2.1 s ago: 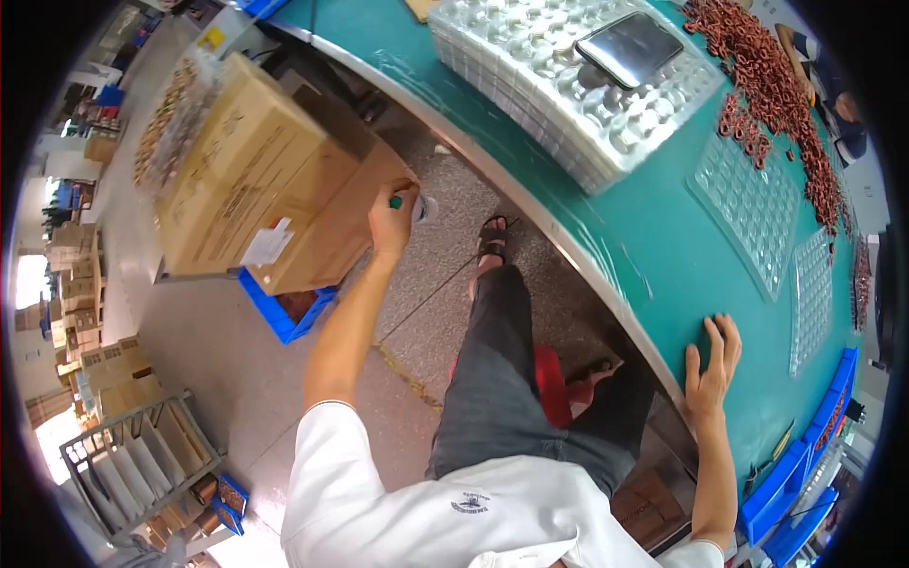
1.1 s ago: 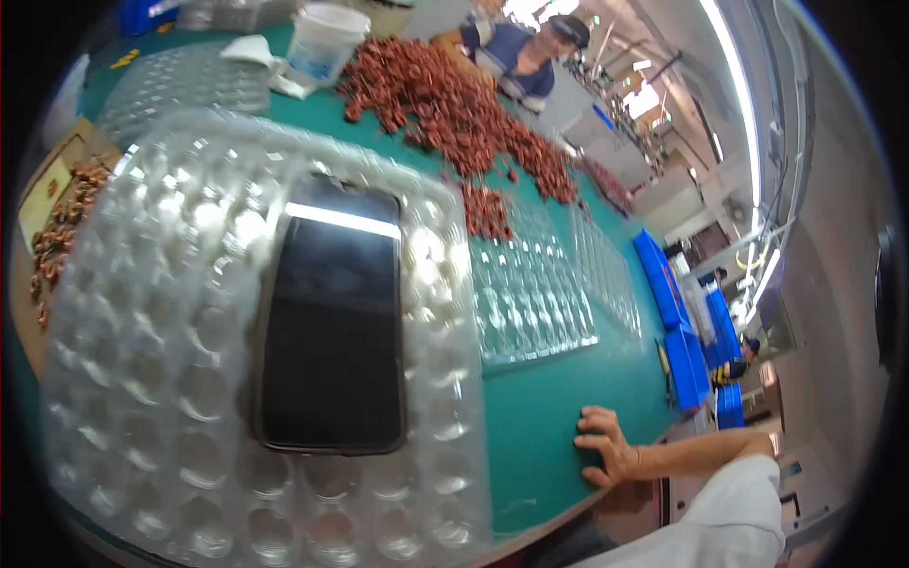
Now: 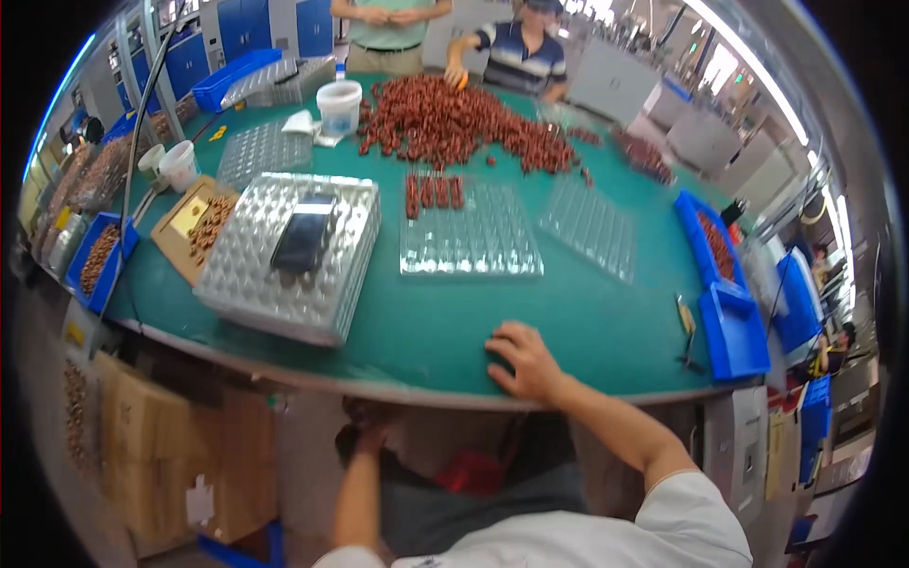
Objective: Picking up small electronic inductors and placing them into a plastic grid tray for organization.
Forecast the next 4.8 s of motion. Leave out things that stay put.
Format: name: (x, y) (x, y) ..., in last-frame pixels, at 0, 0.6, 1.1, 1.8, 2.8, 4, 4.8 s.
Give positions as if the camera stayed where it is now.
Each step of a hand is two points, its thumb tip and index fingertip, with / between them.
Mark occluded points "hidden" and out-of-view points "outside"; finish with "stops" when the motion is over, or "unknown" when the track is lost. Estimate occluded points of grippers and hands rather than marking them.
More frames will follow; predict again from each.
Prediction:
empty clear grid tray: (588, 227) (588, 227) (588, 227) (588, 227) (588, 227) (588, 227) (631, 247)
stack of clear plastic trays: (291, 256) (291, 256) (291, 256) (291, 256) (301, 248) (281, 231) (281, 231)
red plastic stool: (470, 473) (481, 441) hidden hidden hidden hidden (447, 415)
left hand: (377, 431)/(375, 431) (481, 465)/(478, 468) (471, 270)/(472, 272) (442, 437)/(453, 429) (272, 234)/(278, 222) (423, 236)/(416, 217) (397, 252)/(404, 242)
right hand: (494, 365)/(493, 343) (515, 314)/(518, 301) (511, 294)/(506, 275) (481, 362)/(477, 348) (329, 274)/(351, 240) (528, 248)/(542, 225) (623, 269)/(630, 264)

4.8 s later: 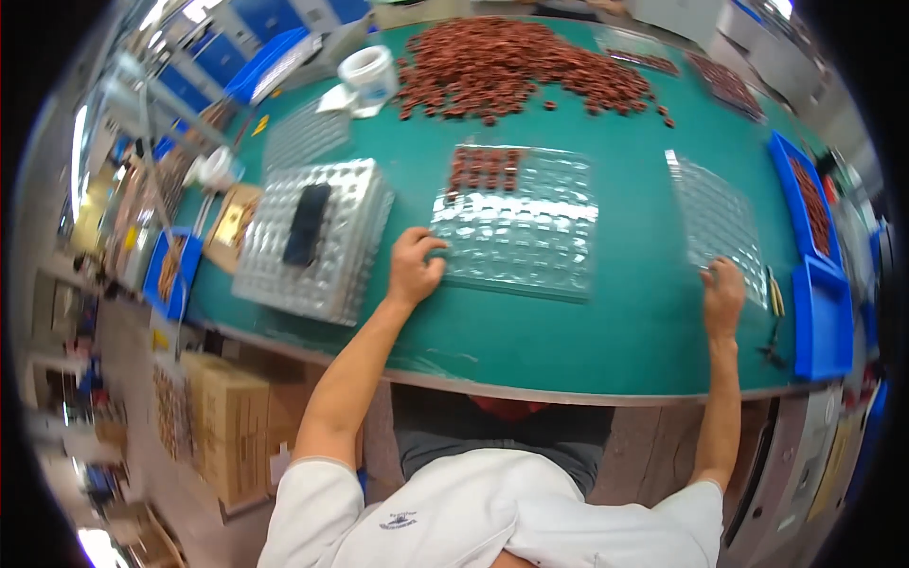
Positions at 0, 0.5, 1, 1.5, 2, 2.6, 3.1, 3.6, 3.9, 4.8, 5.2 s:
clear grid tray with rows of inductors: (517, 220) (542, 233) (542, 233) (542, 233) (542, 233) (542, 233) (527, 255) (513, 274) (527, 273) (493, 228) (498, 238)
empty clear grid tray: (717, 227) (730, 256) stops
handful of copper ring inductors: hidden hidden (596, 81) (607, 84) (649, 181) (645, 157) (645, 157) (645, 157) (645, 157) hidden hidden
handful of copper ring inductors: hidden hidden hidden hidden hidden hidden (437, 96) (427, 98) (497, 112) (660, 197) (660, 197)
handful of copper ring inductors: hidden hidden hidden hidden hidden hidden hidden hidden hidden (441, 64) (465, 66)
left hand: (437, 263)/(443, 251) (460, 238)/(455, 215) (466, 214)/(461, 187) (476, 210)/(472, 185) (477, 226)/(473, 202) (470, 216)/(464, 196) (456, 226)/(457, 205) (459, 223)/(465, 201) (459, 226)/(465, 204) (422, 208)/(432, 189) (434, 205)/(445, 184)
right hand: (703, 275)/(712, 270) (677, 251)/(686, 241) (550, 105)/(556, 100) (587, 92)/(590, 77) (635, 174)/(630, 161) (643, 214)/(657, 183) (571, 113)/(569, 99) (413, 121)/(408, 109) (480, 115)/(479, 101) (526, 103)/(513, 77) (460, 74)/(450, 63)

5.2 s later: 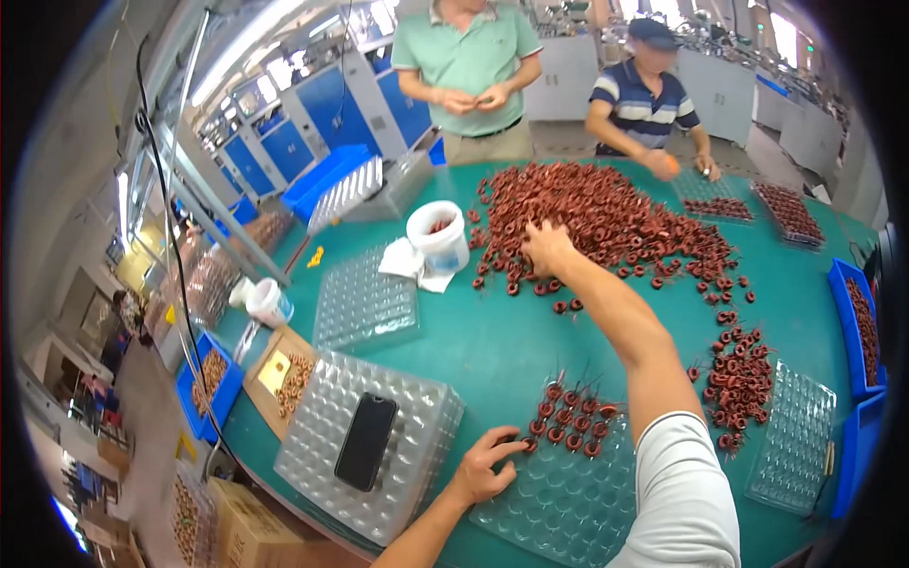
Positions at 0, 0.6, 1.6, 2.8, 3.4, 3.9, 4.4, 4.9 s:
clear grid tray with rows of inductors: (565, 480) (580, 482) (564, 458) (587, 456) stops
handful of copper ring inductors: (544, 261) (729, 375) (735, 396) hidden hidden hidden hidden hidden
copper ring inductor: hidden (616, 345) (616, 345) (608, 495) (610, 495) (599, 491) (601, 495) (594, 518)
left hand: (506, 464)/(521, 444) (517, 481)/(532, 466) (557, 548)/(559, 529) (606, 542)/(610, 540) (611, 538)/(611, 541) (604, 534)/(605, 540) (619, 541)/(614, 534) outside/(598, 567)
right hand: (539, 272)/(527, 253) (717, 395)/(711, 373) (646, 362)/(651, 343) (621, 543)/(620, 529) (615, 548)/(625, 529) (612, 545)/(620, 534) (617, 559)/(628, 547) outside/(620, 566)

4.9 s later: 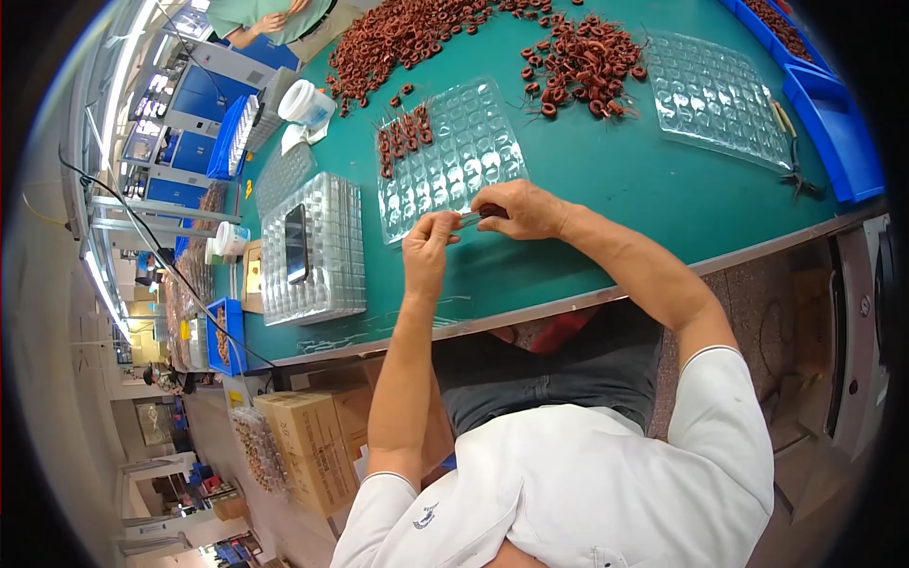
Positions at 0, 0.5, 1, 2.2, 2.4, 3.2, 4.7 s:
copper ring inductor: (491, 212) (491, 233) (499, 216) (490, 219) (482, 191) (498, 253) (454, 228)
left hand: (440, 213)/(452, 215) (474, 247)/(473, 241) (466, 225)/(472, 232) (466, 222)/(465, 220) (455, 198)/(454, 190) (500, 261)/(511, 264) (430, 241)/(434, 217)
right hand: (483, 227)/(478, 208) (492, 248)/(479, 238) (488, 233)/(482, 221) (481, 234)/(478, 216) (470, 210)/(468, 189) (484, 241)/(480, 239) (458, 224)/(452, 222)

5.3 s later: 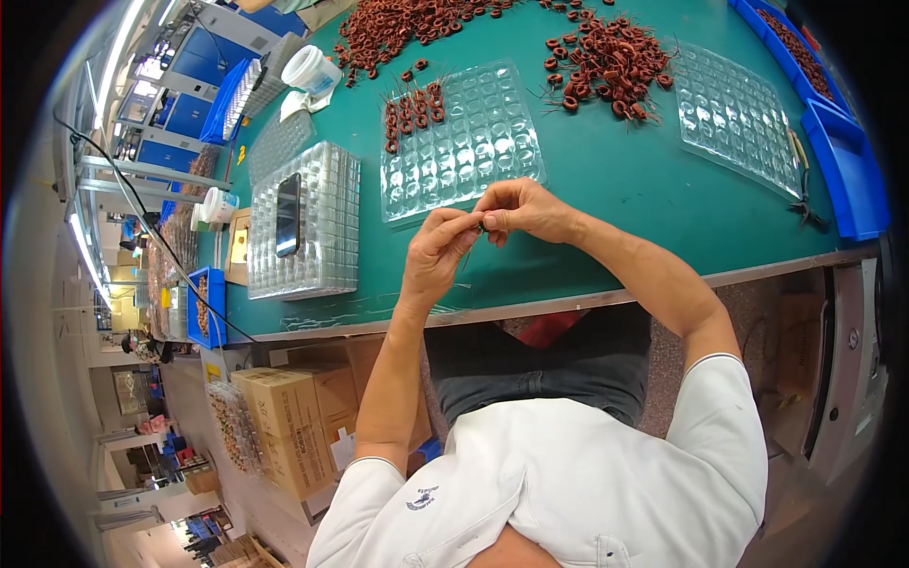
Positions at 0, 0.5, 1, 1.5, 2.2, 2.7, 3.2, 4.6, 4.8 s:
copper ring inductor: (483, 224) (497, 220) (477, 143) (416, 110) (399, 125) stops
copper ring inductor: (570, 104) (570, 104) (570, 104) (580, 97) (524, 151) (518, 165) (501, 190) (494, 179) (499, 181)
left hand: (473, 233)/(480, 216) (470, 221)/(473, 204) (479, 155)/(479, 148) (417, 122)/(408, 121) (493, 159)/(477, 142) (477, 178)/(469, 180) (469, 177)/(478, 179) (457, 176)/(469, 175) (466, 175)/(482, 172)
right hand: (485, 217)/(477, 218) (490, 207)/(483, 204) (527, 135)/(524, 112) (575, 102)/(582, 97) (519, 151)/(518, 141) (509, 172)/(507, 169) (500, 194)/(498, 187) (496, 185)/(492, 176) (503, 184)/(498, 176)

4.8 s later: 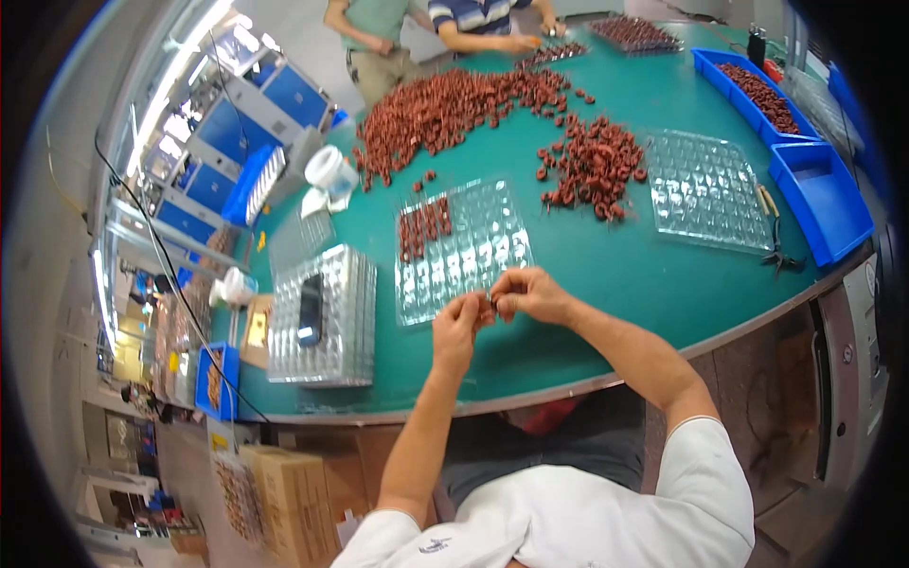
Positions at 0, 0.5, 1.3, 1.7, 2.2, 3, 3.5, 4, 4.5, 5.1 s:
copper ring inductor: (494, 300) (493, 294) (502, 310) (506, 320) (511, 339) (503, 315) (502, 334) (493, 337) (391, 279) (403, 275)
copper ring inductor: (547, 197) (547, 197) (547, 197) (547, 197) (547, 197) (547, 197) (547, 197) (547, 197) (547, 197) (534, 236)
left hand: (469, 295)/(481, 291) (463, 291)/(479, 291) (483, 315)/(483, 311) (482, 321)/(480, 319) (490, 340)/(490, 337) (480, 303)/(484, 298) (507, 330)/(513, 327) (490, 330)/(502, 333) (394, 269)/(392, 269) (402, 270)/(400, 267)
right hand: (497, 301)/(494, 295) (495, 299)/(485, 287) (495, 324)/(493, 304) (497, 334)/(499, 314) (500, 347)/(506, 334) (489, 317)/(495, 302) (498, 311)/(489, 306) (500, 285)/(496, 278) (544, 234)/(547, 221) (546, 238)/(534, 224)

